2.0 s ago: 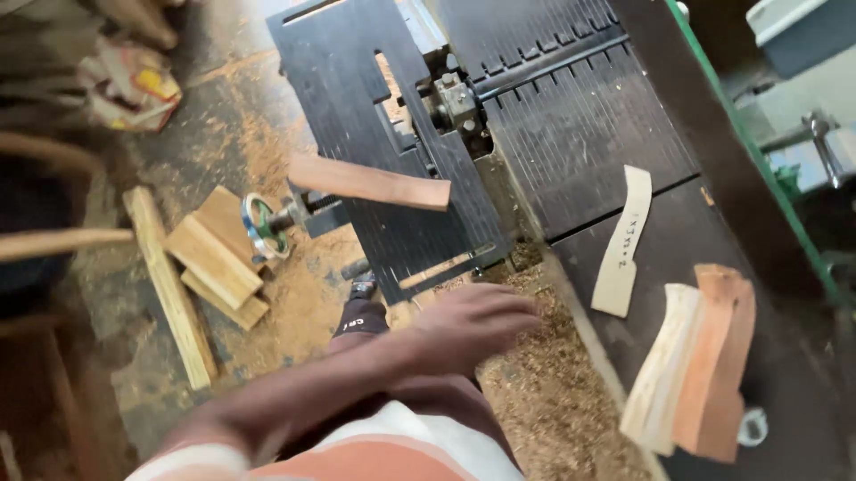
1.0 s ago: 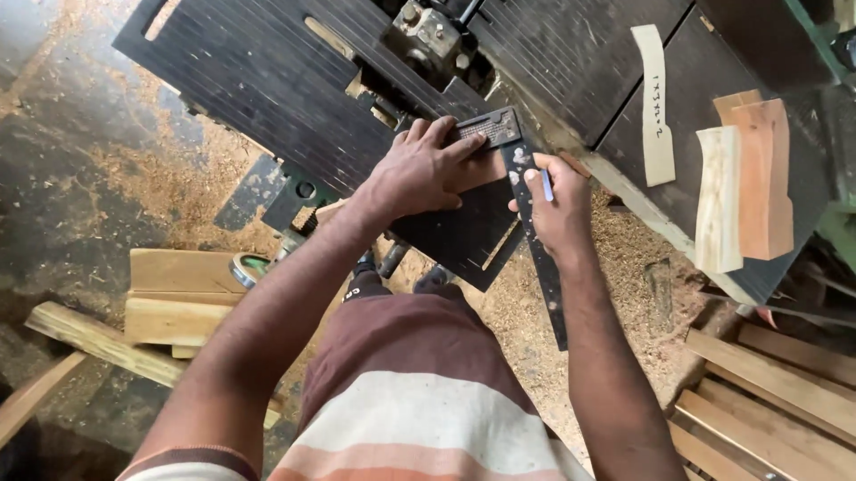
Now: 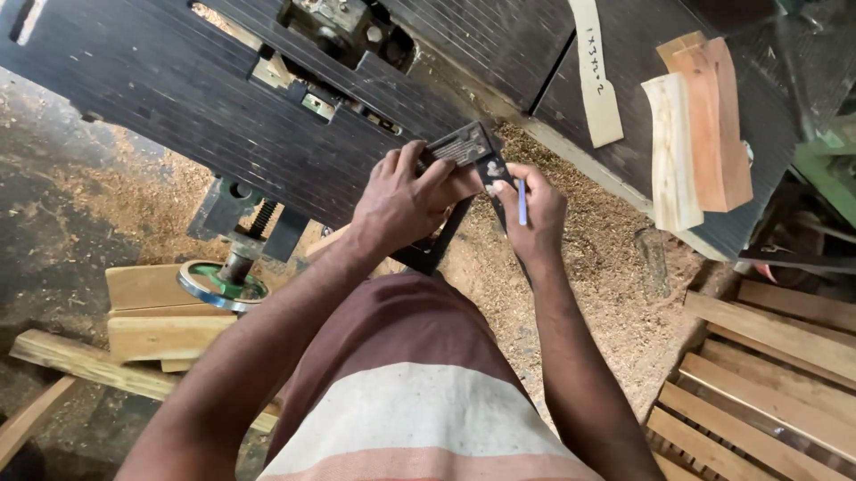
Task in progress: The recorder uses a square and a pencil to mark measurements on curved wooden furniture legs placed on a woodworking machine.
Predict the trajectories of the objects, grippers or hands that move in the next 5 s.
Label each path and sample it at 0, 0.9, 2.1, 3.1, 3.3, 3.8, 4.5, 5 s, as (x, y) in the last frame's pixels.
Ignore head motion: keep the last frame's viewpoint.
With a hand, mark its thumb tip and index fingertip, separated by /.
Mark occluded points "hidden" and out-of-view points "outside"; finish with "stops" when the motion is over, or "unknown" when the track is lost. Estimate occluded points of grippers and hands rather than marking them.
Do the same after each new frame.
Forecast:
black metal try square: (495, 180) (464, 204) (461, 198) (457, 197) (456, 198) (458, 198) (612, 170) (567, 193)
light blue pencil: (522, 202) (505, 220) (502, 220) (501, 208) (485, 194) (492, 198) (624, 229) (579, 249)
reddish curved wooden leg: (399, 214) (403, 220) (390, 214) (385, 212) (384, 212) (386, 214) (379, 198) (380, 174)
left hand: (431, 223)/(449, 160) (406, 243)/(423, 181) (396, 245)/(424, 174) (397, 243)/(423, 174) (398, 243)/(423, 174) (395, 240)/(423, 173) (386, 221)/(390, 190) (387, 173)/(389, 149)
right hand: (497, 184)/(505, 171) (477, 201)/(495, 190) (473, 195)/(490, 189) (479, 195)/(481, 183) (468, 184)/(469, 175) (476, 188)/(478, 181) (588, 224)/(618, 212) (546, 243)/(576, 229)

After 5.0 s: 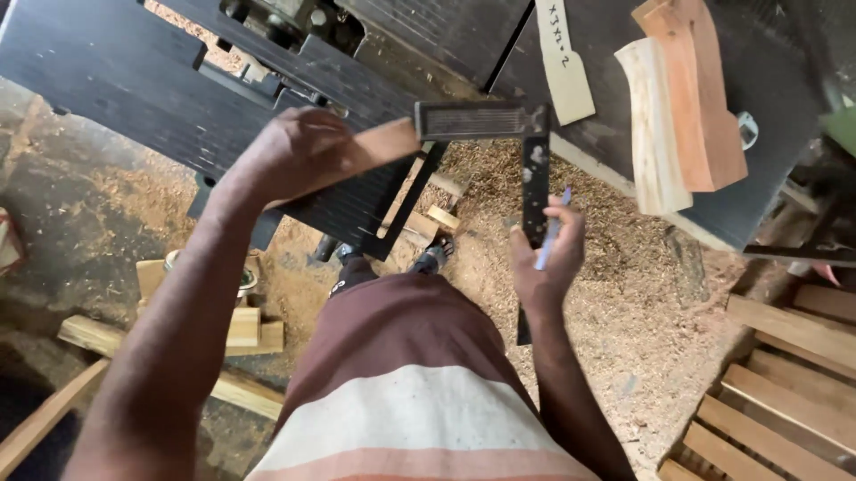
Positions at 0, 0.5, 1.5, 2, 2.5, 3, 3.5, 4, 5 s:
black metal try square: (536, 171) (430, 160) (439, 161) (441, 161) (438, 169) (433, 169) (432, 169) (434, 166) (432, 158)
light blue pencil: (552, 230) (455, 201) (468, 167) (470, 167) (467, 156) (457, 155) (454, 149) (462, 164) (445, 202)
reddish curved wooden leg: (337, 160) (327, 176) (333, 173) (336, 173) (329, 174) stops
left hand: (350, 161)/(352, 138) (384, 206)/(378, 107) (389, 192)/(398, 132) (391, 192)/(400, 133) (387, 192)/(397, 130) (387, 194)/(394, 132) (385, 192)/(394, 130) stops
right hand: (519, 225)/(547, 209) (434, 210)/(453, 180) (436, 157)/(453, 151) (438, 154)/(453, 151) (452, 143)/(443, 136) (437, 147)/(435, 146) (438, 146)/(435, 143) (445, 154)/(439, 154) (433, 212)/(436, 195)

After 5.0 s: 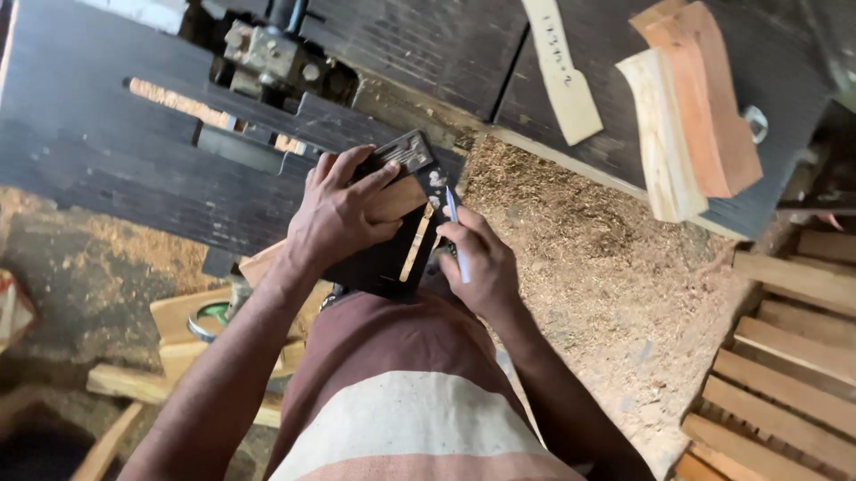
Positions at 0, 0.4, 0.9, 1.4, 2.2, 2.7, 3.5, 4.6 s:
black metal try square: (439, 191) (677, 209) (760, 301) (792, 313) (480, 146) (478, 154) (481, 151) (470, 143)
light blue pencil: (457, 234) (665, 265) (750, 345) (784, 355) (506, 179) (518, 177) (513, 151) (487, 175)
reddish curved wooden leg: (337, 230) (361, 142) outside stops
reddish curved wooden leg: (706, 102) (706, 102) (706, 102) (700, 95) (381, 201) (386, 194) stops
left hand: (391, 227)/(393, 167) (385, 165)/(391, 119) (697, 68)/(647, 36) (715, 114)/(705, 41) (404, 210)/(384, 145) (423, 195)/(430, 129) stops
right hand: (446, 245)/(447, 229) (627, 253)/(663, 241) (713, 331)/(756, 327) (741, 337)/(788, 337) (489, 197)/(498, 167) (486, 199)/(503, 163) (482, 152)/(491, 132) (475, 169)/(471, 160)

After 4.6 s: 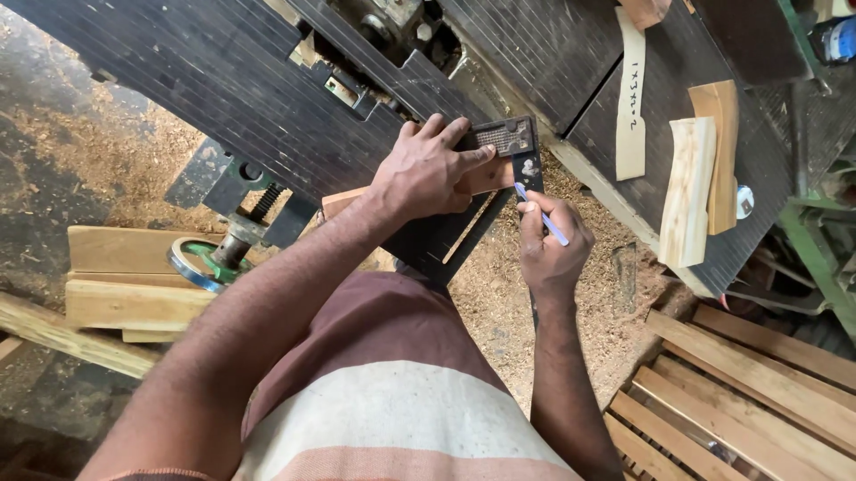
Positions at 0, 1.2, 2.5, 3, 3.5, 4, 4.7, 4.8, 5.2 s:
black metal try square: (531, 178) (526, 174) (606, 190) (637, 250) (576, 218) (508, 197) (504, 199) (502, 199) (504, 189)
light blue pencil: (543, 216) (535, 202) (605, 228) (639, 289) (579, 251) (520, 231) (554, 222) (536, 225) (517, 223)
reddish curved wooden leg: (421, 191) (416, 188) (400, 180) (351, 136) (362, 160) (385, 183) stops
left hand: (461, 205)/(490, 149) (460, 207)/(487, 149) (448, 192)/(472, 171) (422, 162)/(414, 97) (411, 172)/(404, 139) (448, 225)/(494, 145) (451, 212)/(488, 155) stops
right hand: (534, 206)/(532, 196) (527, 193)/(523, 187) (577, 235)/(603, 213) (605, 293)/(643, 276) (550, 258)/(585, 239) (487, 251)/(519, 222) (551, 217)/(540, 198) (530, 215)/(521, 203) (506, 207)/(508, 197)

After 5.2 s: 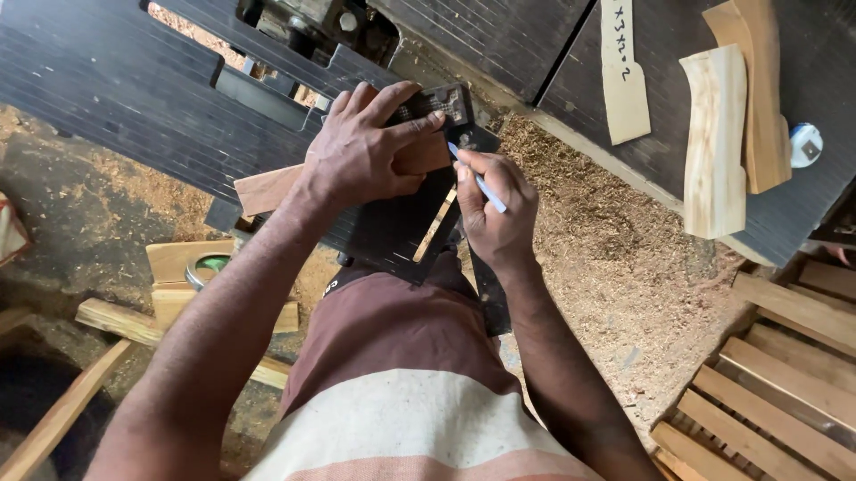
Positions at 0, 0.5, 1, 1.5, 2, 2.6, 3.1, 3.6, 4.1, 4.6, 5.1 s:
black metal try square: (467, 150) (465, 148) (464, 149) (460, 147) (729, 265) (770, 356) (800, 346) (635, 169) (500, 128) stops
light blue pencil: (479, 180) (460, 190) (459, 205) (472, 183) (714, 302) (762, 386) (784, 379) (646, 207) (519, 155) (536, 128) (531, 128)
reddish curved wooden leg: (344, 172) (343, 173) (339, 169) (333, 169) outside outside stops
pale curved wooden leg: (716, 142) (716, 142) (716, 142) (716, 142) (716, 142) (710, 140) (728, 141) (375, 162) (379, 156) (382, 151) (376, 150)
left hand: (420, 184)/(440, 117) (418, 183)/(439, 118) (417, 184)/(437, 118) (406, 182)/(431, 118) (476, 29)/outside (744, 135)/(691, 71) (753, 120)/(731, 54) (410, 183)/(421, 124) (437, 170)/(452, 76) (437, 159)/(457, 90) (435, 157)/(455, 87)
right hand: (463, 167)/(464, 156) (448, 173)/(449, 158) (446, 182)/(450, 168) (459, 201)/(464, 182) (679, 296)/(717, 288) (726, 374)/(762, 370) (742, 363)/(787, 362) (605, 222)/(643, 195) (497, 183)/(506, 144) (506, 129)/(519, 107) (503, 127)/(509, 107)

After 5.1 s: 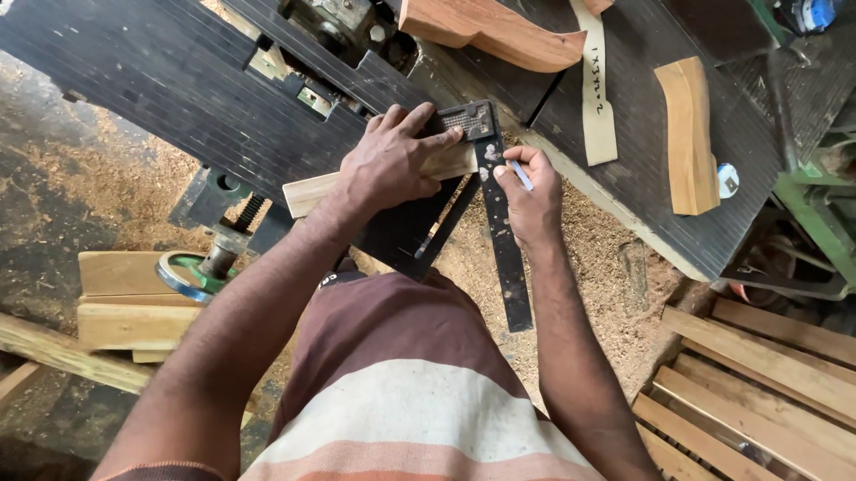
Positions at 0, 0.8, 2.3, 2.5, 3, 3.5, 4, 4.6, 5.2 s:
black metal try square: (492, 168) (489, 166) (489, 167) (488, 156) (507, 157) (590, 214) (493, 190) (469, 195) (468, 198)
light blue pencil: (522, 175) (478, 203) (483, 205) (474, 177) (519, 189) (594, 246) (503, 219) (497, 222) (484, 190)
pale curved wooden leg: (381, 179) (380, 181) (382, 184) (380, 181) (382, 177) (340, 163) (344, 189) stops
left hand: (434, 191)/(458, 132) (434, 192)/(458, 131) (430, 191)/(457, 132) (430, 192)/(456, 133) (422, 186)/(444, 139) (374, 205)/(393, 140) (377, 196)/(369, 150) (417, 213)/(439, 157) (420, 211)/(439, 159)
right hand: (497, 171)/(504, 155) (470, 202)/(475, 187) (473, 187)/(476, 177) (470, 177)/(475, 168) (500, 206)/(509, 188) (560, 258)/(584, 241) (484, 238)/(502, 216) (455, 238)/(495, 209) (466, 205)/(475, 187)

